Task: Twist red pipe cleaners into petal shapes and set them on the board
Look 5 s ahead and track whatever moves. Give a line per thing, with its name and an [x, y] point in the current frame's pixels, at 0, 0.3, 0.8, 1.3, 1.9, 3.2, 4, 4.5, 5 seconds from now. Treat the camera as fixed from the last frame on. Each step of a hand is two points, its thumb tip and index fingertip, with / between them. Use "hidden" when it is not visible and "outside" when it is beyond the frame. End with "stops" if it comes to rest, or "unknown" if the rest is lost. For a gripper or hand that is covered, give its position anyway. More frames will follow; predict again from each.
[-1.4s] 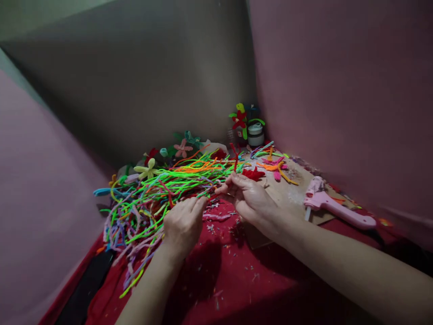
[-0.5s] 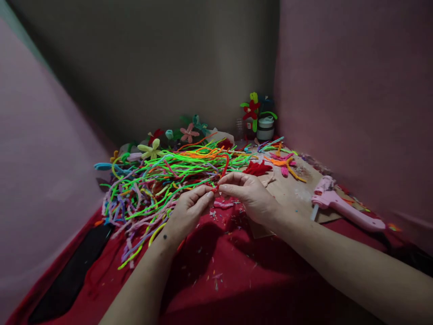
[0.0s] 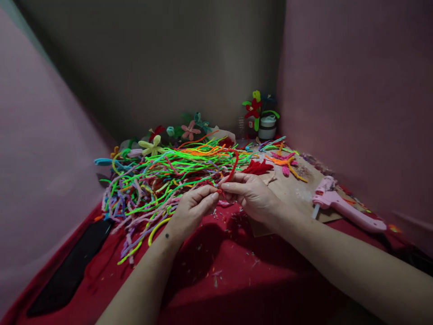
red pipe cleaner: [234, 168] [237, 175] [240, 176] [241, 174] [239, 177] [241, 181] [235, 186] [231, 188] [231, 187]
scissors with red and yellow handles: hidden hidden [182, 222] [175, 238] [194, 221] [201, 217] [190, 201] [194, 198] [193, 197]
left hand: [220, 195]/[219, 205] [218, 196]/[220, 203] [178, 227]/[176, 228] [162, 250]/[169, 237] [187, 235]/[191, 214] [189, 234]/[197, 215] [213, 207]/[198, 189] [218, 207]/[208, 190] [212, 202]/[203, 189]
right hand: [222, 187]/[224, 187] [222, 186]/[225, 189] [222, 188]/[224, 190] [225, 183]/[228, 184] [227, 186]/[227, 184] [224, 190]/[226, 190] [222, 196]/[227, 196] [218, 203]/[220, 207] [220, 199]/[224, 202]

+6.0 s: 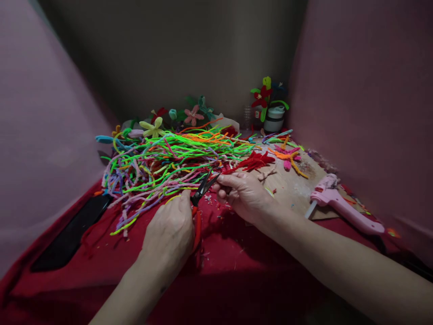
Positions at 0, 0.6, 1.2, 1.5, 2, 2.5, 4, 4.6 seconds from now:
red pipe cleaner: [231, 171] [230, 171] [230, 169] [231, 165] [240, 144] [236, 150] [227, 163] [230, 167]
scissors with red and yellow handles: [196, 200] [195, 202] [186, 199] [181, 203] [176, 182] [182, 189] [194, 210] [197, 211]
left hand: [184, 212]/[188, 195] [180, 213]/[186, 203] [175, 218]/[183, 198] [182, 220]/[188, 206] [201, 186]/[197, 186] [195, 197]/[192, 183] [173, 224]/[184, 204] [183, 223]/[191, 202]
right hand: [216, 178]/[218, 183] [214, 180]/[216, 186] [215, 179]/[214, 184] [213, 181]/[215, 182] [206, 192]/[206, 192] [215, 179]/[222, 180] [216, 184]/[224, 180] [220, 186]/[230, 181]

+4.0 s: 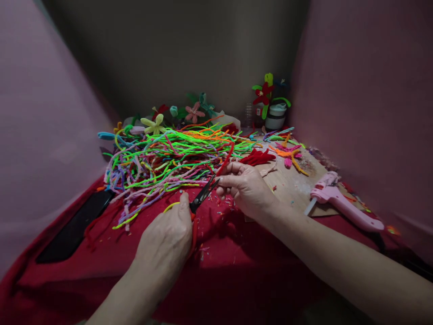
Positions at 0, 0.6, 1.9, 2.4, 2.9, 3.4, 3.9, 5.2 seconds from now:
red pipe cleaner: [227, 159] [230, 163] [231, 163] [231, 164] [232, 164] [231, 171] [231, 174] [229, 174]
left hand: [173, 219]/[185, 199] [184, 218]/[191, 198] [180, 216]/[185, 197] [181, 202]/[183, 197] [214, 184]/[214, 187] [209, 186]/[210, 192] [208, 189]/[210, 194] [206, 196]/[206, 199]
right hand: [216, 180]/[224, 176] [220, 182]/[230, 177] [220, 180]/[227, 174] [222, 180]/[227, 173] [219, 175]/[224, 172] [213, 184]/[218, 182] [213, 186]/[219, 183] [211, 190]/[216, 184]

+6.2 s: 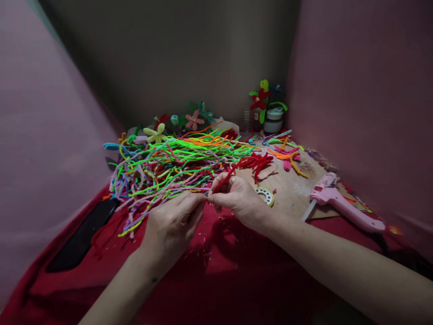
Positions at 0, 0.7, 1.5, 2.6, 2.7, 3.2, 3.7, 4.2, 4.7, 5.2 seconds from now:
red pipe cleaner: [227, 177] [247, 152] [241, 147] [196, 177] [197, 175] [221, 155] [216, 157] [202, 158] [197, 159] [198, 163]
left hand: [204, 208]/[209, 203] [172, 213]/[176, 207] [164, 192]/[164, 191] [180, 164]/[181, 166] [185, 161]/[187, 164] [216, 168]/[213, 173] [223, 174]/[218, 174] [212, 169]/[208, 173] [215, 171]/[208, 175] [207, 166]/[205, 167]
right hand: [208, 198]/[215, 193] [233, 158]/[234, 162] [238, 149]/[240, 149] [214, 187]/[217, 194] [211, 193]/[216, 202] [222, 176]/[226, 188] [216, 183]/[226, 192] [212, 183]/[210, 191] [213, 180]/[214, 188] [214, 184]/[215, 192]

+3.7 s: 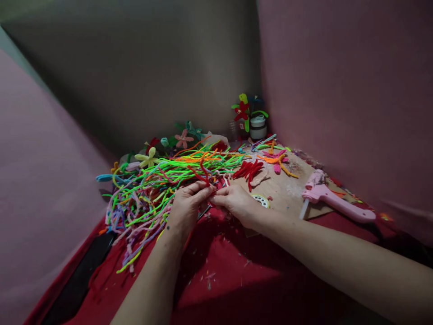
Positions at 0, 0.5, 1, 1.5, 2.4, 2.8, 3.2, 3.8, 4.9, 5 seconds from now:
red pipe cleaner: [206, 174] [193, 178] [188, 180] [190, 183] [192, 180] [194, 180] [195, 180] [195, 181] [200, 199] [200, 197]
left hand: [215, 190]/[211, 191] [204, 187]/[201, 191] [206, 189]/[201, 194] [198, 185]/[197, 186] [208, 190]/[203, 194] [212, 190]/[207, 197] [212, 190]/[207, 198] [211, 191]/[203, 203] [202, 196]/[201, 191] [204, 200]/[203, 186]
right hand: [210, 200]/[221, 207] [206, 201]/[205, 209] [207, 198]/[208, 206] [208, 201]/[210, 209] [209, 201]/[207, 207] [211, 201]/[211, 204] [210, 201]/[211, 206] [213, 200]/[213, 204] [210, 198]/[210, 206] [208, 197]/[209, 205]

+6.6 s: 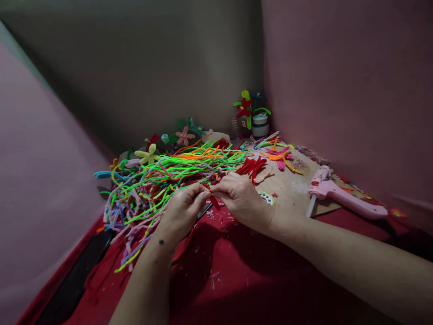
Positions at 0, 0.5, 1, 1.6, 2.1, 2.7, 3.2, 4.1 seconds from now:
red pipe cleaner: [209, 190] [211, 193] [214, 181] [209, 177] [212, 180] [211, 181] [214, 182] [214, 184]
left hand: [211, 193]/[209, 203] [212, 192]/[211, 200] [216, 199]/[211, 209] [205, 185]/[201, 186] [210, 189]/[207, 189] [210, 188]/[205, 188] [214, 193]/[210, 194] [227, 200]/[219, 193]
right hand: [213, 192]/[210, 197] [215, 199]/[215, 207] [220, 186]/[223, 188] [221, 186]/[221, 188] [222, 188]/[222, 191] [221, 188]/[222, 191] [221, 189]/[222, 192] [217, 183]/[222, 182]

